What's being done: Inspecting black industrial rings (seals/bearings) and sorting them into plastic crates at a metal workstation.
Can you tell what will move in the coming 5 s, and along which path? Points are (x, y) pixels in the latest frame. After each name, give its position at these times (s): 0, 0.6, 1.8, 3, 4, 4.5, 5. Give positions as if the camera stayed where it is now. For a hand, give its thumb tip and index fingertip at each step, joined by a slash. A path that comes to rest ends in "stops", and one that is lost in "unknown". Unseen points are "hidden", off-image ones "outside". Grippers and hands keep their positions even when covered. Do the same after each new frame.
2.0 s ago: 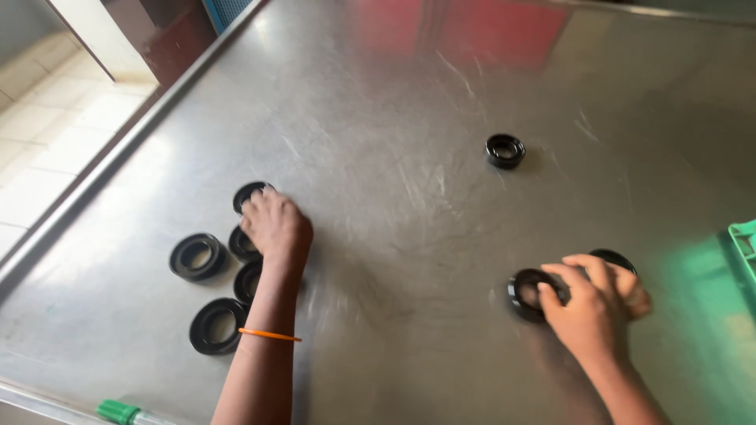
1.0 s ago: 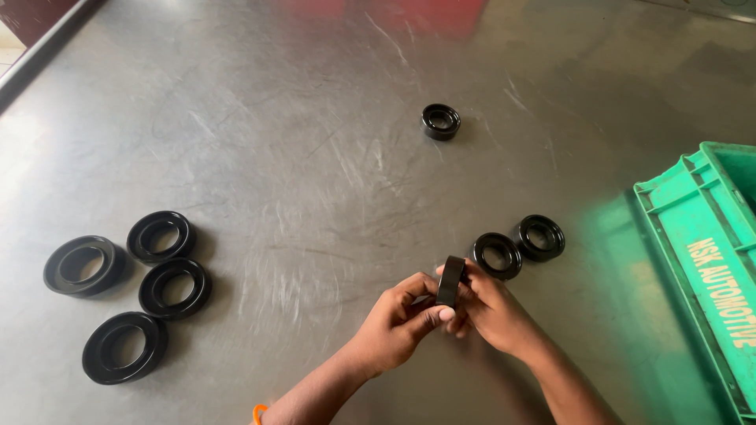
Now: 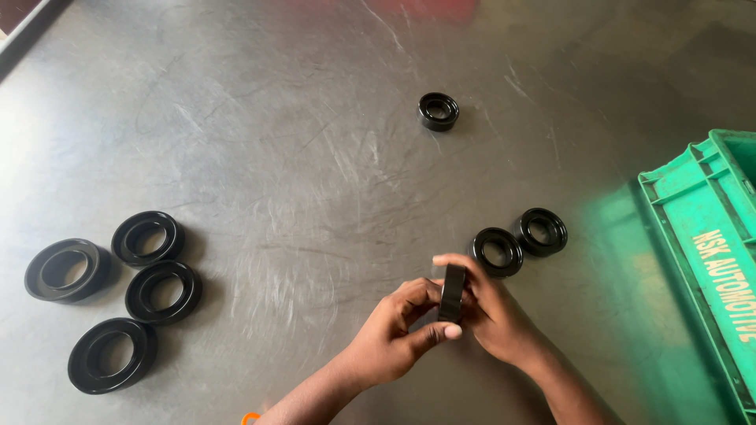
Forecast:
black ring seal: (451, 295) (397, 296) (461, 263) (480, 250) stops
black ring seal: (148, 240) (148, 240) (146, 239) (444, 290) (444, 290) (423, 278) (409, 296)
black ring seal: (496, 251) (496, 251) (504, 246) (531, 242) stops
left hand: (456, 330)/(455, 313) (353, 253)/(411, 255) (215, 226)/(164, 215) (446, 319)/(447, 310) (450, 321)/(444, 310) (388, 262)/(427, 270) (371, 254)/(426, 257)
right hand: (448, 299)/(439, 260) (404, 340)/(396, 309) (477, 259)/(499, 220) (449, 283)/(437, 252) (450, 288)/(437, 255) (436, 289)/(425, 268) (423, 346)/(406, 289)

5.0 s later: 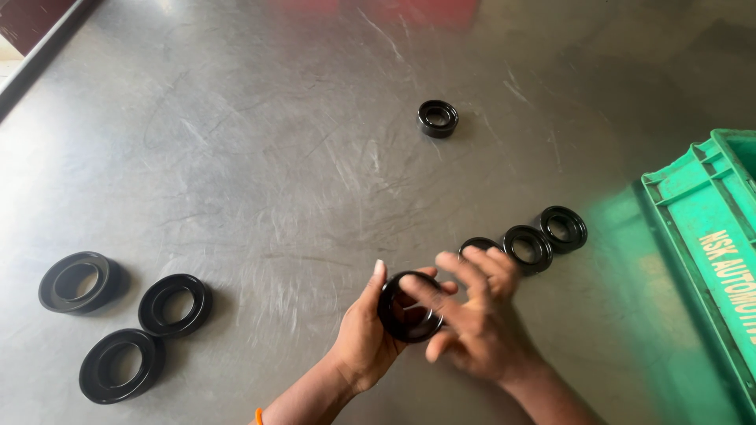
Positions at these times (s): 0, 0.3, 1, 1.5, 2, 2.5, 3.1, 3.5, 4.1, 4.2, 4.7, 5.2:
black ring seal: (480, 254) (480, 254) (490, 241) (490, 224) stops
black ring seal: (411, 306) (415, 310) (461, 278) (481, 267) (481, 267) (481, 267) (481, 267) (481, 267) (481, 267) (481, 267) (480, 271) (479, 274)
black ring seal: (175, 306) (175, 306) (317, 299) (434, 294) (440, 310) (441, 305) (438, 303) (440, 307) (381, 297) (385, 304) (412, 311) (433, 292)
black ring seal: (121, 366) (121, 366) (121, 366) (121, 366) (121, 366) (121, 366) (121, 366) (121, 366) (121, 366) (121, 366) (121, 366) (196, 329)
left hand: (373, 265)/(428, 267) (440, 337)/(413, 247) (220, 288)/(202, 305) (434, 321)/(428, 309) (448, 339)/(445, 331) (453, 345)/(448, 330) (447, 338)/(447, 328) (449, 341)/(447, 325) (335, 262)/(399, 266) (341, 264)/(408, 270) (431, 334)/(408, 270) (156, 347)/(142, 336)
right hand: (426, 357)/(409, 300) (433, 305)/(446, 295) (478, 267)/(493, 238) (441, 294)/(429, 268) (448, 302)/(427, 275) (443, 309)/(430, 276) (444, 310)/(430, 273) (443, 311)/(428, 276) (406, 351)/(393, 321) (424, 338)/(410, 295) (425, 298)/(426, 263) (444, 279)/(461, 233)

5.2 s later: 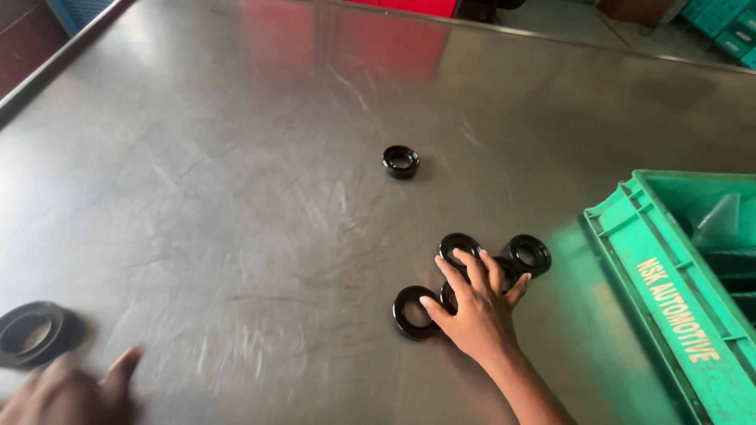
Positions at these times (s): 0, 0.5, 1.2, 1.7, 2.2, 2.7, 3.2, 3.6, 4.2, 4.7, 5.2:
black ring seal: (458, 295) (505, 312) stops
black ring seal: (416, 312) (434, 297) (459, 276) stops
black ring seal: (192, 351) (267, 312) (394, 313) (385, 313) (386, 315) (389, 316) (369, 315) (360, 331) (372, 318) (436, 267) (454, 264)
black ring seal: (33, 334) (33, 334) (33, 334) (33, 334) (33, 334) (33, 334) (33, 334) (33, 334) (33, 334) (80, 298) (394, 305)
left hand: (137, 381)/(122, 370) (279, 327)/(272, 314) (401, 339)/(407, 338) (396, 341)/(401, 338) (394, 336)/(397, 337) (393, 335)/(397, 335) (331, 298)/(370, 296) (327, 295)/(384, 301) (369, 333)/(365, 269) (125, 298)/(96, 307) (393, 328)/(390, 319)
right hand: (426, 300)/(440, 256) (433, 280)/(428, 264) (412, 311)/(391, 288) (398, 316)/(383, 284) (409, 315)/(388, 288) (400, 323)/(386, 294) (381, 328)/(376, 299) (372, 373)/(360, 317) (378, 313)/(402, 276) (447, 258)/(464, 233) (394, 300)/(387, 286)

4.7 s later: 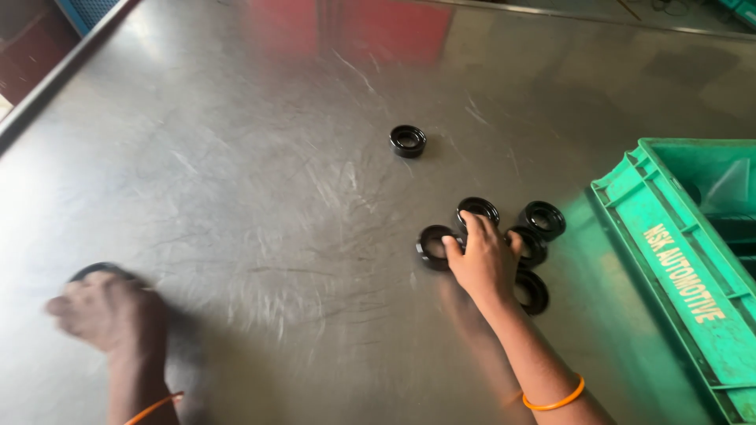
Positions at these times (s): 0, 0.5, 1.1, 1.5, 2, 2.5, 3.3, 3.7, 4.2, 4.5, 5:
black ring seal: (528, 292) (528, 292) (528, 292) (528, 292) (528, 292) (528, 292) (548, 301) (552, 248) (580, 257) (566, 221) (563, 221)
black ring seal: (459, 255) (459, 255) (459, 255) (459, 255) (459, 255) (459, 255) (459, 255) (459, 255) (500, 270) (500, 262) (487, 218)
black ring seal: (437, 247) (455, 244) (455, 244) (455, 244) (455, 244) (455, 244) (455, 244) (452, 244) (499, 267) (499, 259) (485, 217)
black ring seal: (100, 283) (393, 280) (389, 279) (388, 280) (383, 283) (355, 284) (484, 236) (480, 225) (524, 253) (529, 244) (518, 201)
black ring seal: (527, 246) (527, 246) (527, 246) (527, 246) (527, 246) (527, 246) (527, 246) (527, 246) (566, 269) (553, 230) (546, 231)
left hand: (142, 284)/(115, 293) (395, 303)/(393, 295) (401, 312)/(402, 303) (402, 315)/(403, 305) (381, 289)/(398, 290) (322, 257)/(382, 257) (480, 285)/(477, 239) (466, 259)/(466, 229) (505, 301)/(529, 258) (511, 286)/(523, 248) (498, 235)/(519, 208)
right hand: (448, 238)/(464, 214) (397, 279)/(390, 266) (398, 292)/(388, 265) (403, 293)/(389, 263) (395, 284)/(383, 269) (386, 319)/(381, 287) (516, 320)/(524, 294) (530, 275)/(535, 254) (554, 276)/(560, 246) (535, 239)/(541, 210) (526, 240)/(546, 202)

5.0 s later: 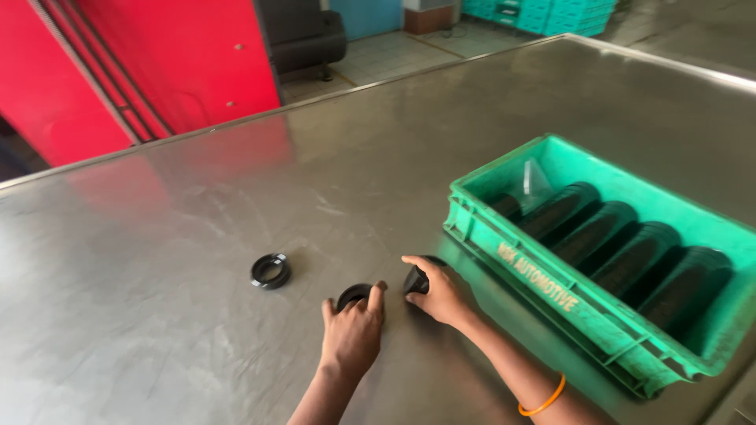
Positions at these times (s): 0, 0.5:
black ring seal: (425, 270) (530, 151)
black ring seal: (422, 279) (531, 159)
black ring seal: (418, 286) (531, 169)
left hand: (378, 313)/(383, 279) (361, 322)/(379, 281)
right hand: (408, 298)/(405, 257) (513, 163)/(531, 132)

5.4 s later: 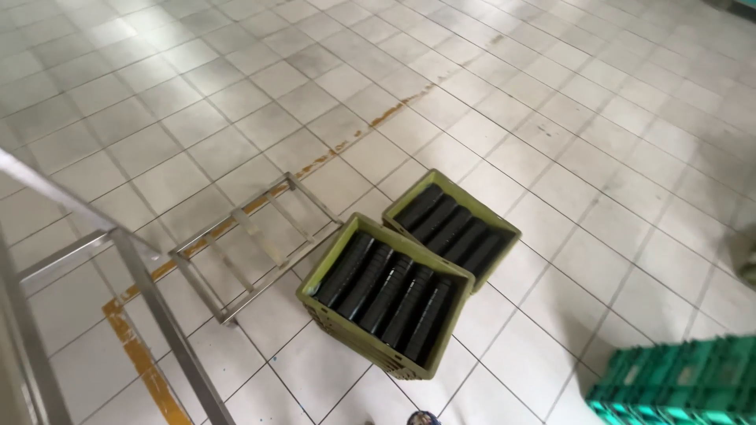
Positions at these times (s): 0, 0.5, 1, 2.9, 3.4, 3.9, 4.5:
olive green crate of black rings: (385, 295) (385, 295) (385, 295) outside outside outside hidden

